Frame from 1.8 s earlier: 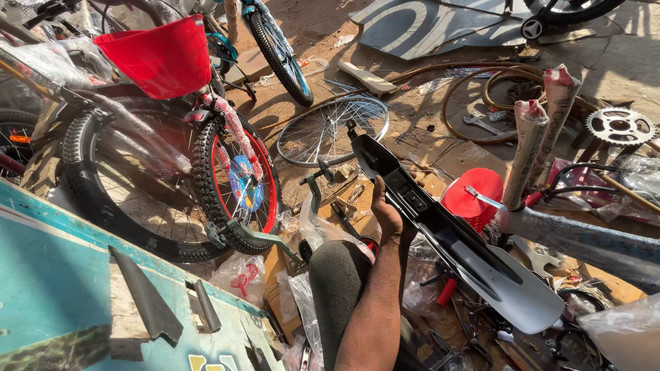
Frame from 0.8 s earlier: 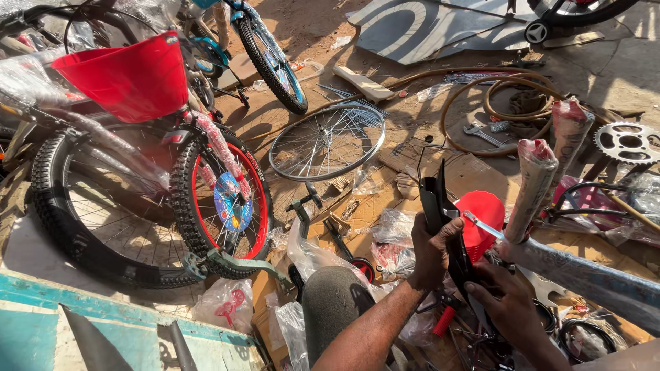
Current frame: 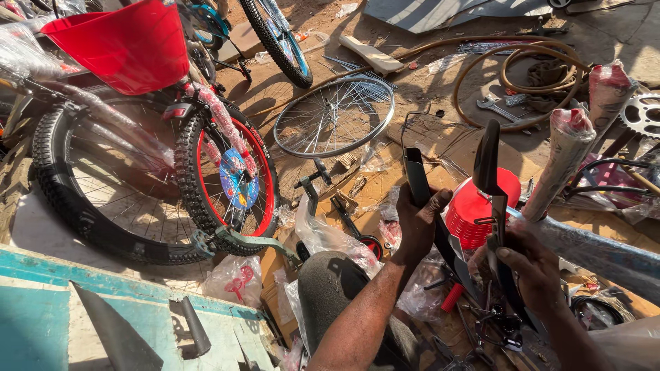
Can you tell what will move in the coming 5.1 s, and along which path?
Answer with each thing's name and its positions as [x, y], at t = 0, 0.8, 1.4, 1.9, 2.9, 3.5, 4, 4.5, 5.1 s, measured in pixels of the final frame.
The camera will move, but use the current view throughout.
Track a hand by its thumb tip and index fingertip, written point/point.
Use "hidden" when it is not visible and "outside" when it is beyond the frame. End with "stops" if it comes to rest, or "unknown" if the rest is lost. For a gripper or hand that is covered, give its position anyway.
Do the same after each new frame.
short black mudguard: [497, 211] [509, 224] [548, 223] [530, 234] [468, 182] [508, 186] [475, 183] [489, 194] [488, 202]
long black and silver mudguard: [438, 229] [418, 189] [364, 231] [385, 188] stops
red screwdriver: hidden hidden outside outside hidden outside outside outside [621, 354]
long clear plastic bag: [629, 348] [629, 348] [629, 348] [629, 348] [629, 348] outside outside outside hidden
left hand: [448, 193]/[433, 191] [429, 197]/[420, 185] [371, 186]/[357, 176] [555, 294]/[557, 279] [505, 240]/[502, 219] [540, 244]/[536, 226] [513, 235]/[510, 219] [522, 248]/[514, 224] [500, 244]/[506, 227]
right hand: [505, 253]/[496, 238] [508, 261]/[495, 246] [553, 272]/[552, 257] [572, 291]/[579, 274] outside [641, 310]/[655, 315] outside outside outside/[631, 361]

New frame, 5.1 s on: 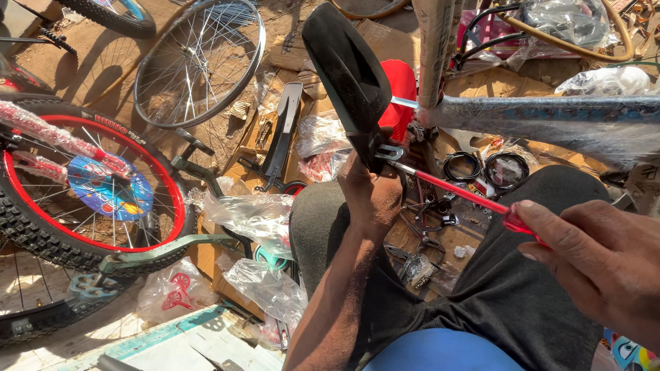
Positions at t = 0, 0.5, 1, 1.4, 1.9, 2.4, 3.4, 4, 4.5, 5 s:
short black mudguard: [361, 113] [369, 110] [383, 131] [384, 132] [393, 136] [384, 130] [380, 118] [353, 115] [357, 116] [340, 119]
red screwdriver: [500, 209] [514, 199] [519, 207] [516, 204] [511, 186] [518, 193] [518, 196] [506, 198] [508, 190] [491, 182]
left hand: [388, 150]/[387, 131] [412, 157]/[405, 134] [405, 167]/[405, 154] [410, 165]/[409, 151] [411, 163]/[414, 153] [438, 180]/[421, 146] [420, 158]/[417, 137] [414, 161]/[409, 143] [410, 164]/[404, 137] [396, 165]/[387, 138]
right hand: [538, 259]/[514, 205] [572, 247]/[536, 216] [571, 224]/[556, 211] [559, 238]/[555, 193] [550, 226]/[525, 181] [550, 225]/[539, 171] [554, 241]/[530, 192] [538, 222]/[548, 182] [567, 233]/[505, 197] [534, 217]/[511, 170]

